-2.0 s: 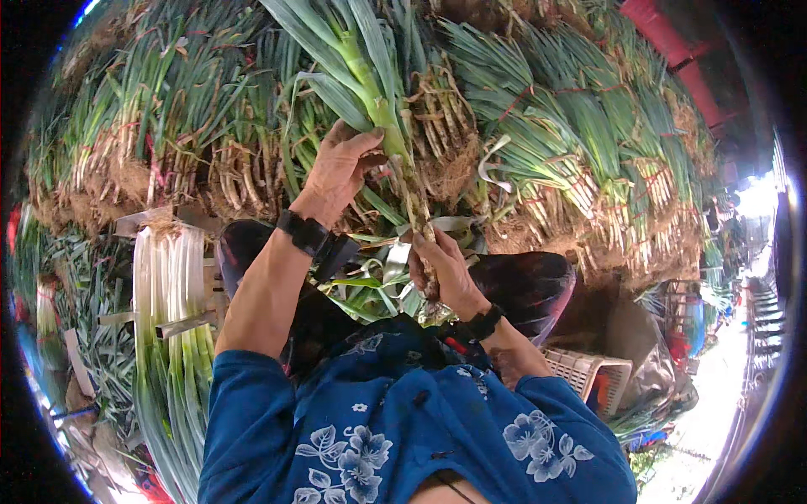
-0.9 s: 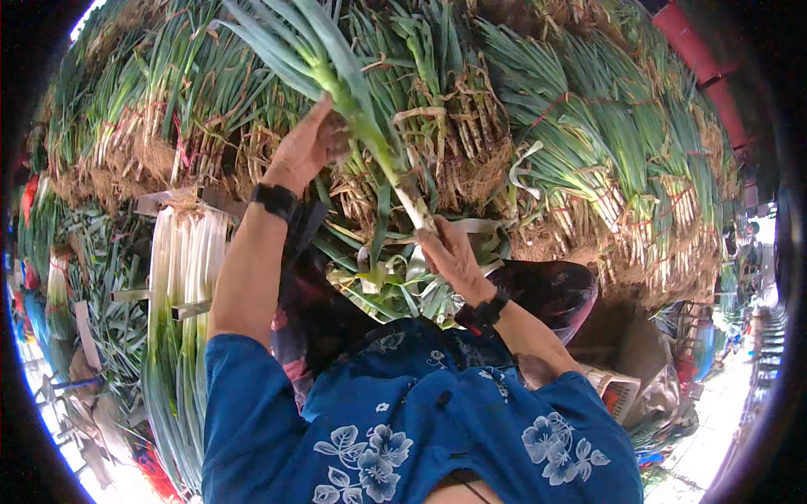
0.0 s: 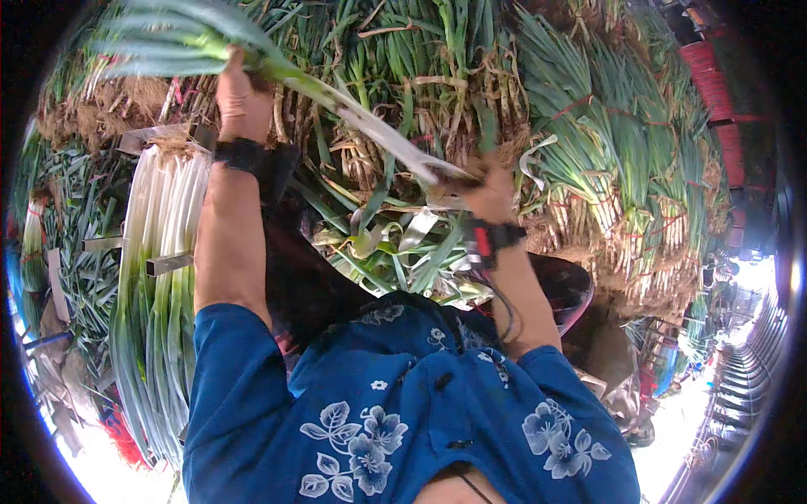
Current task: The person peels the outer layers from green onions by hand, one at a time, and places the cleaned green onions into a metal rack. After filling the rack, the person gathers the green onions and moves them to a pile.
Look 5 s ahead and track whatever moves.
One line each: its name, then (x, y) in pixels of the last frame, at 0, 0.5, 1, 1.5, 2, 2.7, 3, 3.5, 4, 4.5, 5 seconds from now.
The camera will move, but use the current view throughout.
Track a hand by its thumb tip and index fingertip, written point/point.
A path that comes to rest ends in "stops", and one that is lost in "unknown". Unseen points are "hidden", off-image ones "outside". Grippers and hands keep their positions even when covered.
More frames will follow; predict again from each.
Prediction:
green onion: (309, 86) (347, 91) (376, 104) (318, 100) (336, 88) (379, 88) (380, 104) (378, 133) (367, 102) (311, 103) (230, 86)
left hand: (248, 41)/(255, 38) (300, 47)/(303, 46) (369, 61)/(370, 57) (220, 63)/(227, 64) (279, 43)/(299, 37) (356, 73)/(368, 65) (353, 75)/(362, 64) (386, 94)/(403, 98) (333, 27)/(365, 38) (234, 54)/(254, 60) (193, 79)/(205, 76)
right hand: (472, 177)/(481, 162) (493, 141)/(486, 125) (398, 99)/(396, 92) (541, 204)/(555, 191) (477, 199)/(480, 189) (406, 168)/(420, 162) (416, 176)/(400, 186) (415, 170)/(385, 200) (395, 126)/(367, 149) (469, 143)/(450, 138) (507, 221)/(505, 210)

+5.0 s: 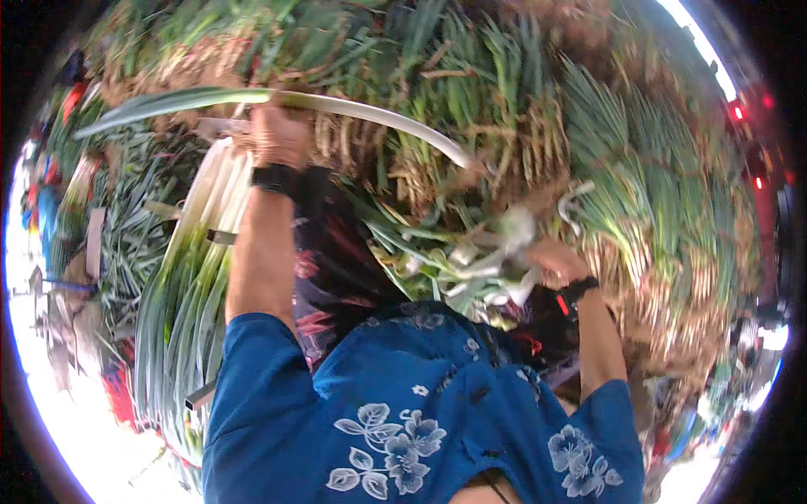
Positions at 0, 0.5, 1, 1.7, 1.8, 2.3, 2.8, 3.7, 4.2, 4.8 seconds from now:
green onion: (303, 101) (348, 109) (260, 182) (221, 258) (226, 252) (213, 255) (164, 265) (222, 257) hidden hidden
left hand: (271, 88)/(282, 89) (387, 147)/(378, 144) (267, 196)/(269, 184) (231, 259)/(225, 255) (234, 266)/(228, 262) (219, 267)/(213, 258) (171, 279)/(163, 266) (231, 275)/(227, 262) (217, 265)/(210, 246) (288, 114)/(282, 91)
right hand: (536, 250)/(535, 240) (435, 177)/(445, 163) (420, 185)/(422, 174) (508, 159)/(508, 155) (506, 166)/(506, 162) (502, 180)/(500, 182) (232, 151)/(233, 162) (518, 220)/(515, 218) (489, 229)/(486, 223) (440, 224)/(444, 214)

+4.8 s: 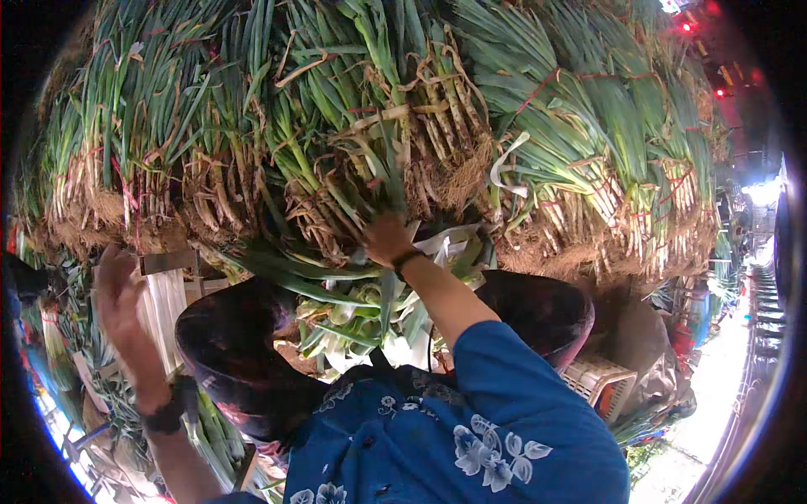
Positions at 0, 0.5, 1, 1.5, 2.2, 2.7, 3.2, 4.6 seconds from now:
slender green onion: (388, 176) (416, 132) (370, 121) (291, 153) (261, 160) (254, 161) (270, 177) (300, 140)
left hand: (130, 279)/(118, 245) (312, 173)/(319, 153) (303, 143)/(303, 135) (295, 139)/(298, 128) (247, 141)/(240, 135) (223, 144)/(226, 129) (223, 142)/(232, 124) (275, 174)/(265, 136)
right hand: (372, 243)/(373, 228) (413, 170)/(425, 165) (359, 182)/(359, 170) (331, 209)/(341, 166) (329, 203)/(311, 181) (391, 212)/(392, 194) (324, 174)/(316, 173) (338, 155)/(340, 151)

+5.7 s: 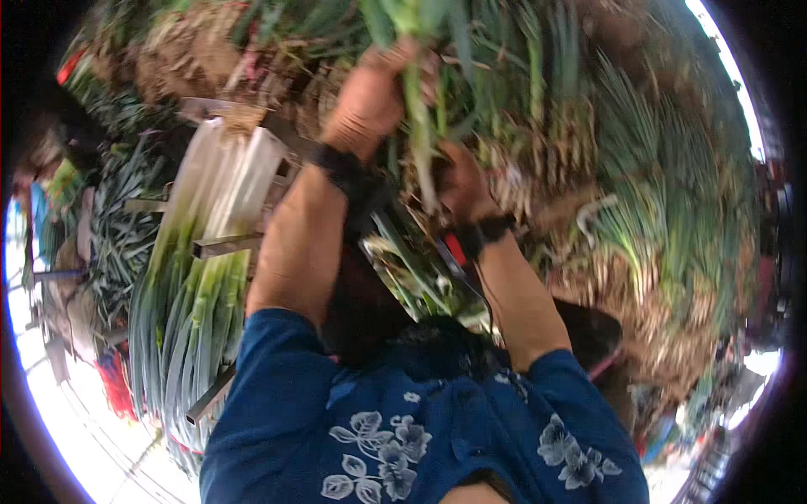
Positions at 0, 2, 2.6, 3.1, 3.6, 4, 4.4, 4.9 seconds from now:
slender green onion: (414, 88) (430, 87) (384, 86) (352, 80) (416, 116) (380, 106) (379, 112) (360, 100)
left hand: (409, 38)/(427, 47) (439, 68)/(428, 56) (382, 57)/(350, 42) (315, 39)/(320, 45) (383, 42)/(429, 46) (352, 29)/(387, 31) (327, 40)/(351, 41) (315, 48)/(331, 49)
right hand: (446, 149)/(435, 143) (467, 143)/(449, 149) (477, 146)/(470, 138) (563, 271)/(563, 266) (450, 163)/(436, 144) (463, 204)/(455, 197) (456, 247)/(467, 246) (579, 324)/(555, 315)

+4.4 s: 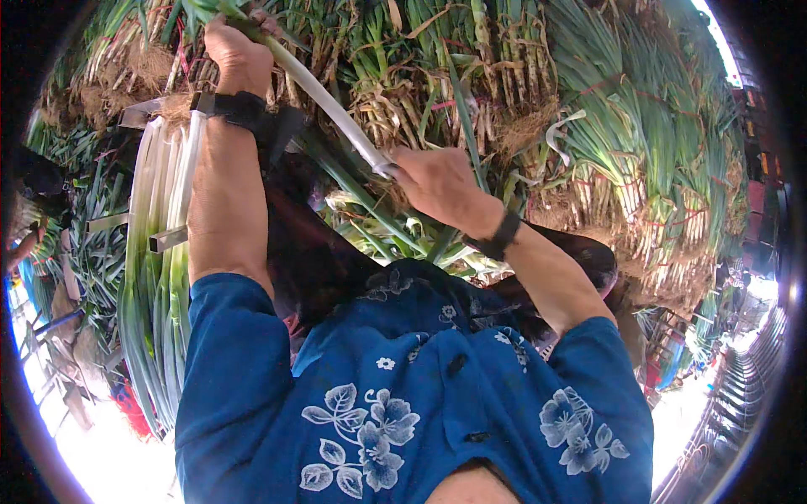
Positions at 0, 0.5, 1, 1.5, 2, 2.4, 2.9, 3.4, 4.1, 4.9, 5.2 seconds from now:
slender green onion: (284, 57) (275, 56) (327, 58) (325, 48) (339, 49) (395, 60) (432, 98) (457, 102) (386, 47) (358, 17) (334, 21)
thick green onion: (483, 35) (483, 35) (483, 35) (473, 15) (499, 10) (502, 38) (496, 85) (542, 95) (434, 18) (366, 22) (337, 25)
left hand: (226, 10)/(249, 3) (219, 22)/(235, 17) outside/(306, 11) (318, 1)/(319, 18) outside/(346, 11) (413, 17)/(418, 22) (451, 69)/(449, 73) (470, 58)/(468, 63) (405, 19)/(398, 15) (385, 17)/(368, 15) (357, 19)/(341, 19)
right hand: (399, 174)/(411, 170) (556, 233)/(526, 227) (487, 95)/(485, 96) (473, 91)/(477, 89) (469, 108)/(450, 115) (459, 183)/(450, 181) (481, 225)/(491, 204) (504, 227)/(521, 206) (421, 59)/(432, 40) (429, 59)/(443, 46) (432, 76)/(450, 55)

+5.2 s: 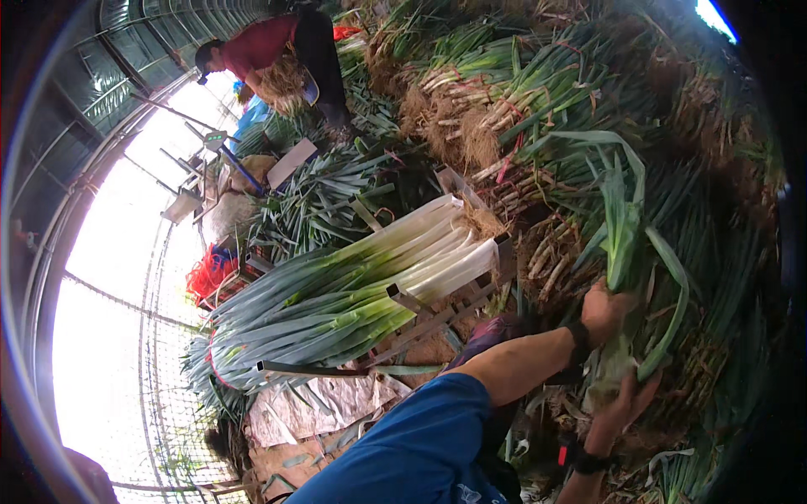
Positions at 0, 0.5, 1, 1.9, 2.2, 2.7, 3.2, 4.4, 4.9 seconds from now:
slender green onion: (618, 277) (557, 255) (543, 249) (602, 340) (607, 336) (624, 331) (634, 322) (611, 427) (612, 404)
thick green onion: (624, 328) (581, 288) (569, 285) (614, 348) (615, 351) (617, 371) (634, 356) (623, 435) (625, 431)
left hand: (630, 292)/(622, 279) (571, 236)/(566, 238) (543, 235)/(545, 221) (632, 291)/(635, 295) (637, 303)/(642, 305) (658, 308)/(654, 318) (661, 297)/(666, 304) (641, 375)/(650, 393) (622, 286)/(647, 297)
right hand: (632, 378)/(653, 368) (614, 465)/(646, 460) unknown

